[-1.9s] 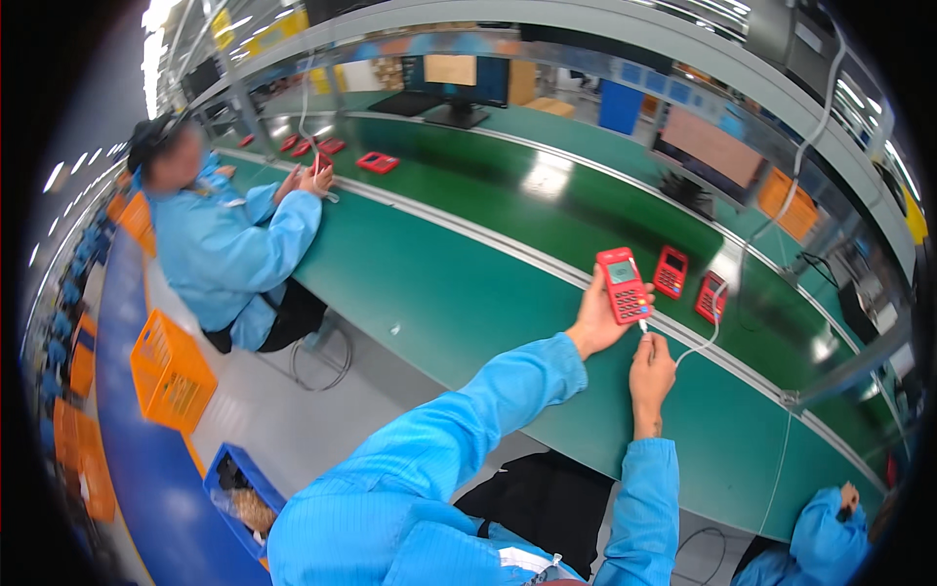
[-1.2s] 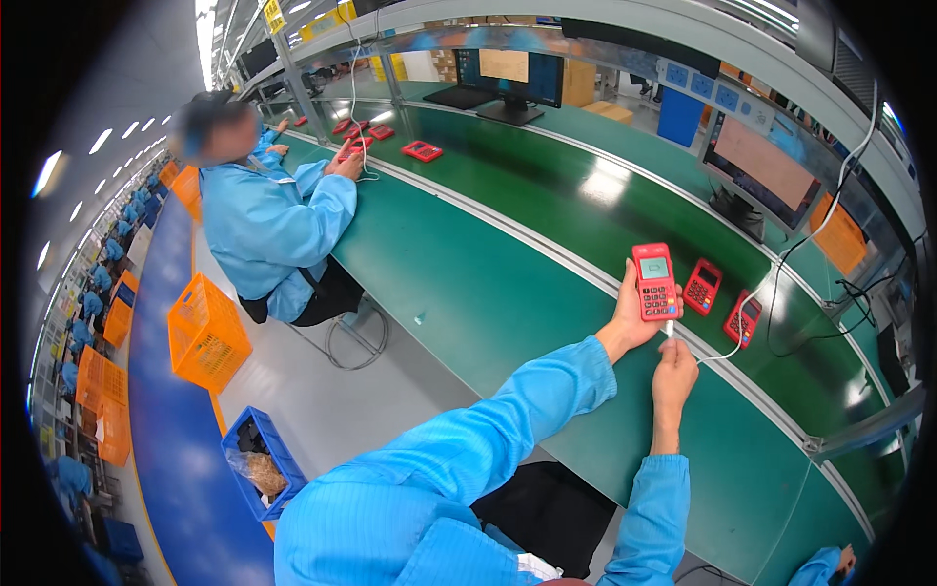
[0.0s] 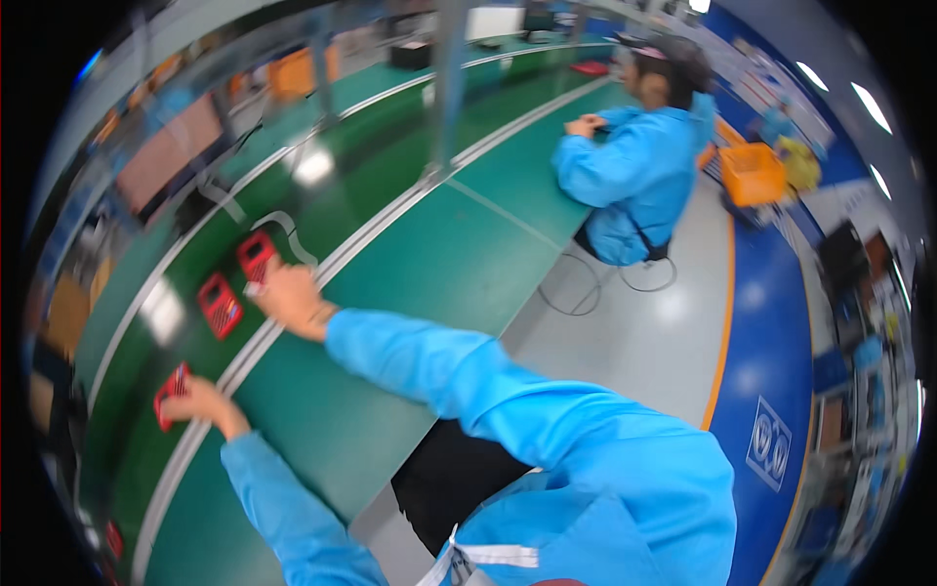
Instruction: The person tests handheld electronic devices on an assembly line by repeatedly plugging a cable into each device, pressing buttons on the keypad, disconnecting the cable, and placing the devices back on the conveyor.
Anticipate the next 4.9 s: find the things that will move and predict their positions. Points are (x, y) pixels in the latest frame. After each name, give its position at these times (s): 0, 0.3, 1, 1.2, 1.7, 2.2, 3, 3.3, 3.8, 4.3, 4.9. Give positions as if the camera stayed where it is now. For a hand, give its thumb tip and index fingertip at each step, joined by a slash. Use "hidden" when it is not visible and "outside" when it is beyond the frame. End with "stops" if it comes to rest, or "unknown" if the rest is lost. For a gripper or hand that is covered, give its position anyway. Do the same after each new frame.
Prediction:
red handheld keypad device: (171, 396) (187, 407) (283, 523) stops
red handheld keypad device: (258, 258) (251, 265) (239, 329) (235, 359) (220, 371) (225, 368) (223, 369) (222, 367) (222, 366) (220, 373) (217, 373)
white USB cable: (286, 220) (276, 226) (268, 269) (268, 280) (269, 281) (281, 280) (278, 283) (277, 284) (274, 285) (268, 289) (278, 279)
left hand: (172, 384)/(158, 401) (184, 373)/(156, 379) (200, 350)/(218, 319) (197, 365)/(220, 325) (189, 379)/(205, 340) (194, 372)/(208, 337) (192, 372)/(206, 336) (188, 374)/(207, 335) (185, 378)/(212, 335) (186, 379)/(211, 340) (188, 376)/(207, 341)
right hand: (240, 300)/(265, 271) (246, 307)/(272, 265) (251, 353)/(266, 320) (255, 390)/(257, 330) (255, 384)/(262, 375) (254, 359)/(255, 368) (252, 365)/(250, 368) (253, 362)/(253, 374) (255, 363)/(261, 382) (260, 375)/(263, 389) (254, 374)/(269, 377)

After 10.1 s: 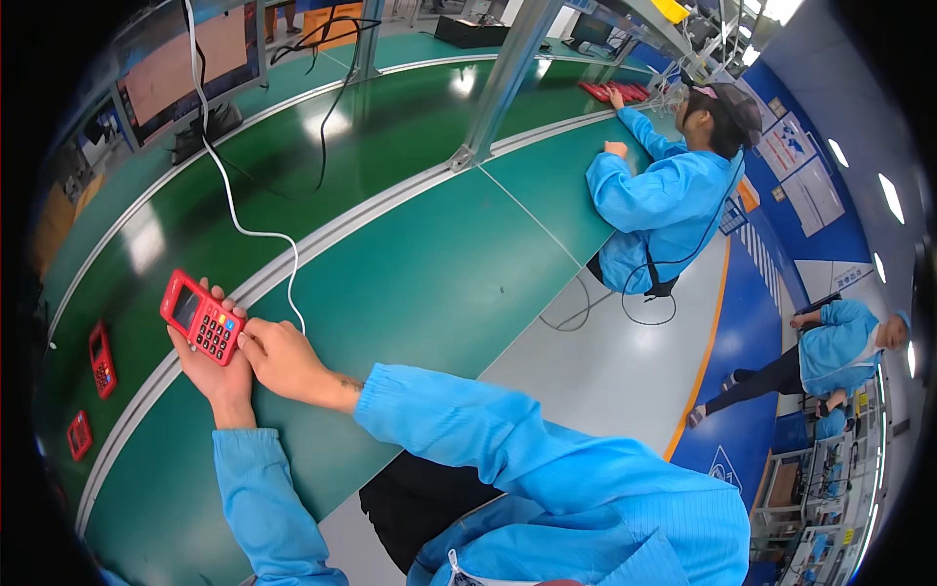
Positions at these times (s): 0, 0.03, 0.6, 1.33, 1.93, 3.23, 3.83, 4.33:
red handheld keypad device: (201, 316) (201, 319) (158, 343) stops
white USB cable: (290, 239) (291, 241) (276, 258) (275, 258) (287, 269) (294, 251) (290, 226) (345, 214)
left hand: (173, 320)/(202, 281) (174, 320)/(202, 282) (139, 352)/(151, 313) (163, 311)/(184, 265) (206, 296)/(241, 281) (220, 295)/(232, 278) (213, 308)/(229, 296) (215, 294)/(224, 275)
right hand: (242, 337)/(249, 342) (241, 336)/(247, 342) (247, 360)/(252, 362) (258, 346)/(267, 347) (253, 357)/(268, 356) (254, 342)/(266, 337) (248, 352)/(263, 353) (276, 331)/(278, 304)

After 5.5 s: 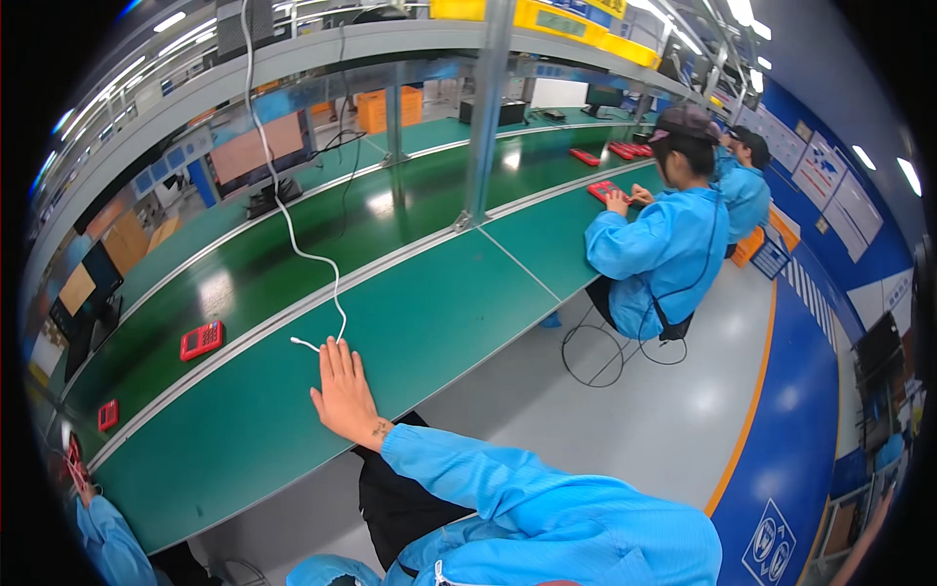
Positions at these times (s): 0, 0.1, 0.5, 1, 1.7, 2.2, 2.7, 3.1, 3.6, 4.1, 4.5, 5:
right hand: (315, 390)/(327, 346) (336, 387)/(348, 344) unknown

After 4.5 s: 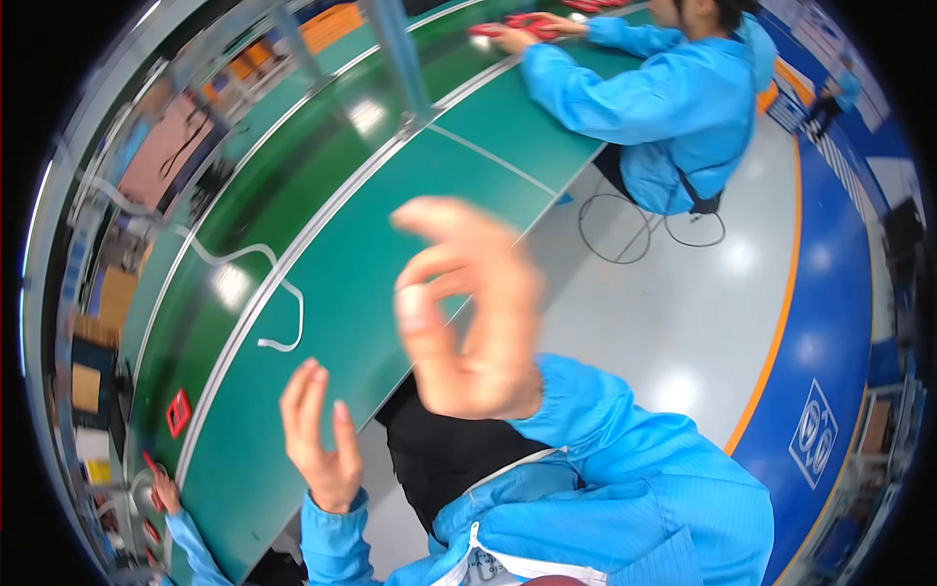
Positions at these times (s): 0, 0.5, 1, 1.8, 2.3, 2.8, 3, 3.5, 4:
white USB cable: (266, 251) (266, 251) (266, 251) (277, 214) (265, 217) (258, 232) (257, 226) (264, 237) (291, 189)
left hand: (330, 408)/(322, 372) (373, 404)/(371, 379) (338, 375)/(333, 355) (250, 309)/(246, 294) (245, 301)/(240, 293) (248, 300)/(250, 293) (237, 311)/(232, 300) unknown
right hand: (410, 298)/(429, 220) (356, 336)/(349, 327) (361, 332)/(354, 326) (286, 308)/(284, 305) (269, 302)/(271, 295) (266, 313)/(274, 310) (262, 312)/(273, 308) (264, 322)/(259, 310) (284, 271)/(281, 261)

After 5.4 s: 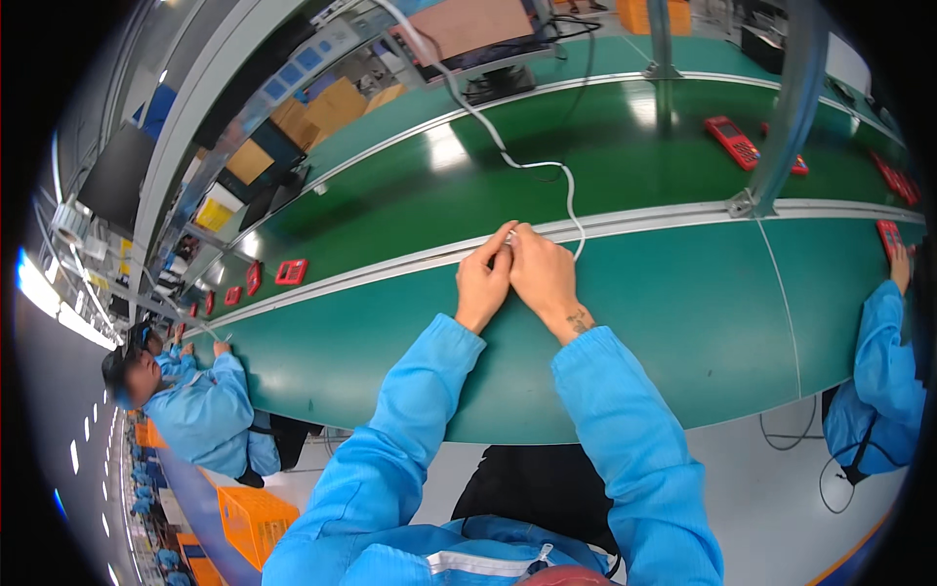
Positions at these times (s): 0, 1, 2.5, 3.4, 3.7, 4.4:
left hand: (508, 249)/(512, 225) (507, 239)/(510, 242) (490, 232)/(480, 208) (514, 238)/(513, 225) (524, 242)/(526, 228) (518, 231)/(523, 228)
right hand: (512, 240)/(517, 242) (513, 256)/(523, 261) (502, 253)/(509, 247) (527, 243)/(527, 233) (531, 236)/(532, 234) (527, 239)/(533, 239)

